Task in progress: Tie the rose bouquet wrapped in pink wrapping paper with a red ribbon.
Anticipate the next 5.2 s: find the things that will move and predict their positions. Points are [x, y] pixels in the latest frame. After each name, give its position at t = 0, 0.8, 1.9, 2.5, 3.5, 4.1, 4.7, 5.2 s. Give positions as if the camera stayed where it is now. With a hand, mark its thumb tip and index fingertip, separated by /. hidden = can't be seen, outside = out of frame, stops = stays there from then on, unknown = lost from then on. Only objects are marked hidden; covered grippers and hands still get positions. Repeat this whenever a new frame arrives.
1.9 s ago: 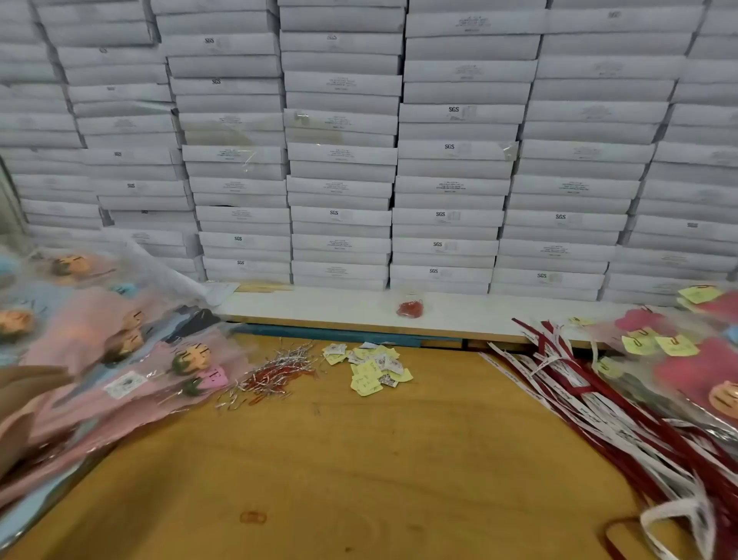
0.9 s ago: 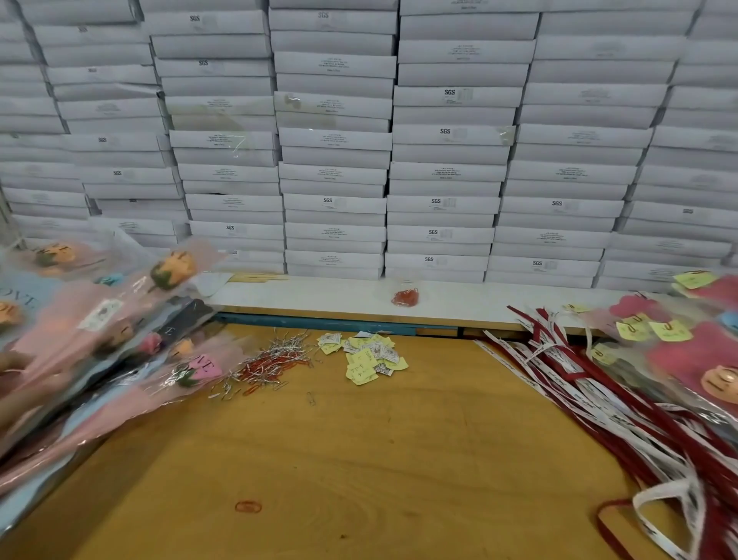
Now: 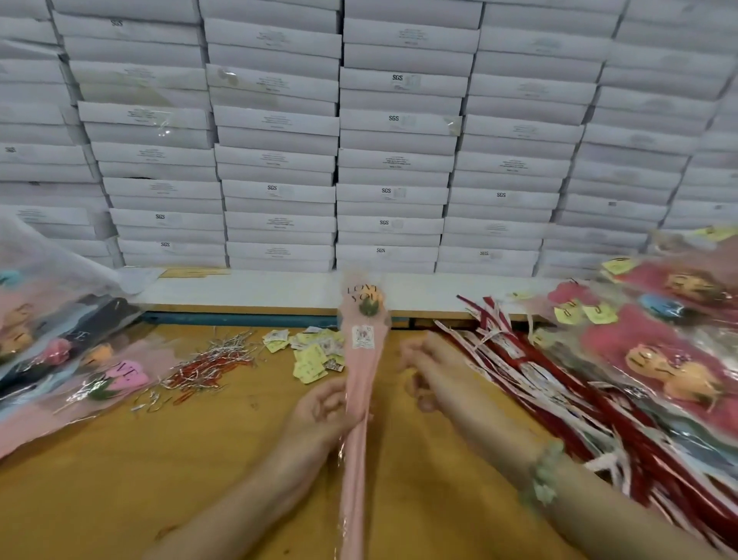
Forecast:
orange rose bouquet in pink wrapping: [359, 398] [369, 411] [373, 415] [372, 420] [372, 423] stops
left hand: [367, 420]/[363, 382] [374, 425]/[360, 410] [373, 433]/[374, 413] [367, 433]/[373, 416] [369, 435]/[360, 425] [370, 430]/[359, 428] [198, 393]/[199, 389] [182, 374]/[190, 372]
right hand: [398, 354]/[390, 357] [372, 409]/[367, 405] [373, 425]/[366, 405] [371, 424]/[360, 398] [372, 427]/[361, 397] [375, 435]/[362, 402] [376, 435]/[366, 408] [375, 434]/[366, 408]

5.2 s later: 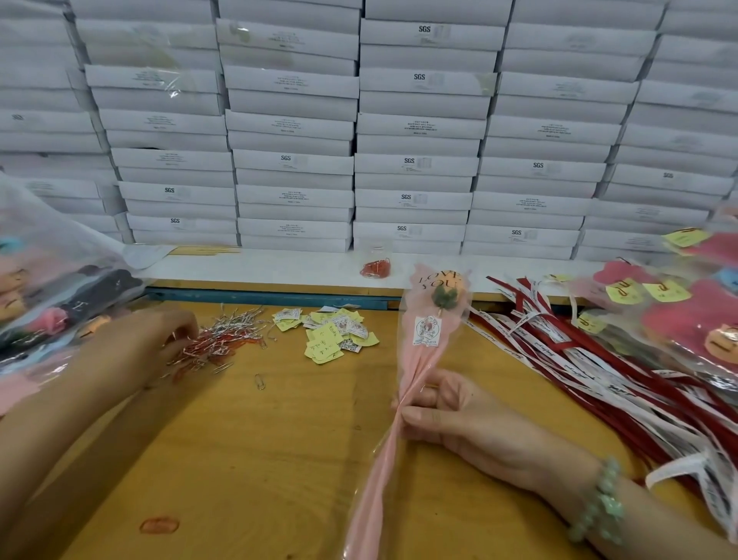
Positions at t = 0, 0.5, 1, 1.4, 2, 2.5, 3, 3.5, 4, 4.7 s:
silver twist tie: hidden hidden [263, 306] [382, 379] [397, 409] [391, 412] [394, 411] [394, 406] [398, 409] [405, 420]
left hand: [184, 349]/[192, 347] [185, 329]/[197, 323] [265, 309]/[263, 306] [378, 390]/[375, 385] [391, 417]/[401, 408] [396, 411]/[395, 402] [398, 417]/[399, 416] [402, 406]/[405, 400] [387, 398]/[399, 403] [397, 414]/[410, 412]
right hand: [400, 418]/[389, 389] [400, 418]/[389, 388] [400, 418]/[388, 386] [394, 416]/[380, 384] [390, 406]/[380, 389] [396, 418]/[381, 387] [398, 421]/[390, 384] [399, 413]/[385, 389] [402, 412]/[389, 390] [401, 418]/[384, 393]

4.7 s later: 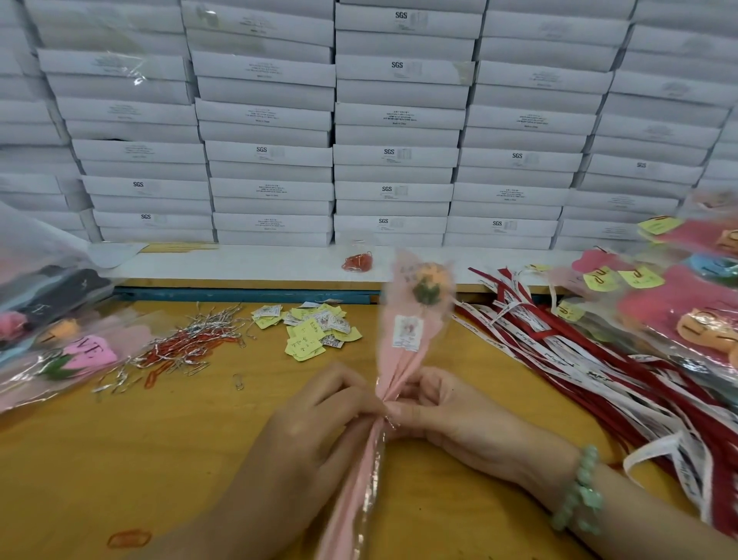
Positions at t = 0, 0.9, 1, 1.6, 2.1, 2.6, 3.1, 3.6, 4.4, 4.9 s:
orange rose bouquet in pink wrapping: [382, 406] [376, 405] [375, 405] [379, 407] [377, 401] [371, 405] [373, 400] [358, 399] [354, 400] [362, 398]
silver twist tie: [386, 416] [376, 407] [375, 407] [379, 408] [374, 400] [369, 403] [372, 400] [358, 397] [355, 400] [365, 398]
left hand: [378, 410]/[392, 407] [371, 401]/[374, 404] [368, 402]/[374, 407] [372, 399]/[384, 401] [362, 389]/[375, 377] [368, 409]/[366, 407] [367, 402]/[374, 388] [372, 416]/[367, 394] [361, 410]/[358, 386] [370, 407]/[366, 377]
right hand: [383, 414]/[366, 389] [380, 417]/[374, 396] [379, 416]/[372, 392] [377, 410]/[369, 392] [381, 413]/[372, 395] [384, 417]/[376, 392] [379, 410]/[372, 391] [363, 404]/[392, 410] [358, 411]/[367, 419] [368, 405]/[376, 400]

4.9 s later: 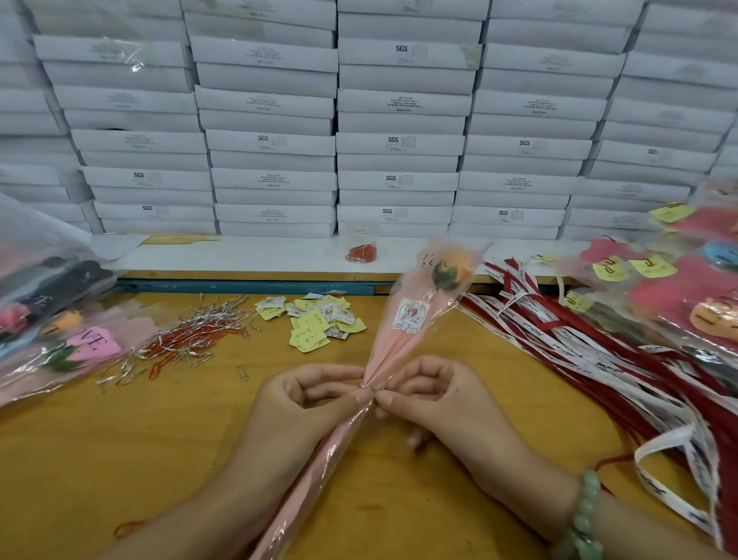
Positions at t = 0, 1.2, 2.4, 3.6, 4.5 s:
orange rose bouquet in pink wrapping: [368, 389] [363, 384] [379, 392] [390, 387] [393, 389]
silver twist tie: [371, 389] [369, 388] [380, 394] [390, 387] [393, 389]
left hand: [376, 399]/[372, 368] [367, 395]/[369, 369] [382, 405]/[382, 377] [396, 432]/[382, 380] [397, 433]/[389, 382]
right hand: [374, 397]/[382, 392] [372, 421]/[369, 411] [382, 408]/[401, 402] [486, 334]/[494, 353] [617, 281]/[624, 287]

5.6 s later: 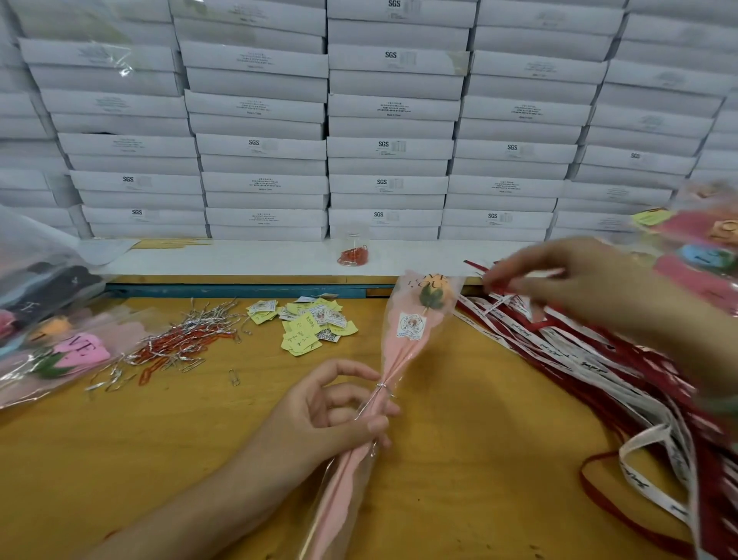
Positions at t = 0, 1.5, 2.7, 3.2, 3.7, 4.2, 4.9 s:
orange rose bouquet in pink wrapping: [383, 386] [409, 449] stops
silver twist tie: [383, 386] [394, 468] stops
red ribbon: [553, 321] [423, 433] [405, 437] [391, 427] [380, 416] [404, 430] [403, 419]
left hand: [388, 428]/[376, 378] [379, 404]/[333, 428] [403, 435]/[423, 417] [391, 426]/[390, 409] [389, 422]/[385, 405] [397, 448]/[393, 432] [392, 440]/[388, 422]
right hand: [507, 279]/[484, 282] [457, 389]/[466, 398] [418, 421]/[406, 410] [402, 465]/[400, 425] [370, 413]/[372, 393] [413, 439]/[415, 413] [434, 402]/[429, 388]

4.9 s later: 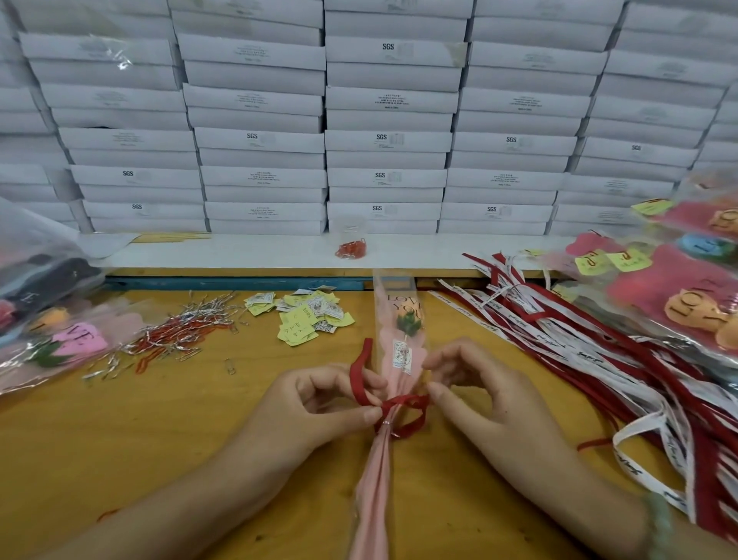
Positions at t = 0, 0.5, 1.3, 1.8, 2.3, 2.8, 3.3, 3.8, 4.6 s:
red ribbon: [394, 404] [404, 416] [402, 418] [387, 420] [380, 441] [381, 426] [387, 428] [380, 424] [377, 420]
left hand: [383, 424]/[380, 407] [335, 395]/[334, 394] [383, 423]/[382, 438] [362, 378]/[342, 430] [383, 395]/[404, 386] [401, 450]/[415, 442] [399, 424]/[404, 440] [388, 407]/[395, 415] [382, 413]/[383, 407]
right hand: [427, 388]/[421, 374] [439, 406]/[433, 390] [416, 426]/[409, 421] [413, 426]/[388, 406] [397, 444]/[421, 426] [421, 380]/[396, 386] [401, 416]/[386, 406] [397, 420]/[402, 425] [411, 410]/[404, 412]

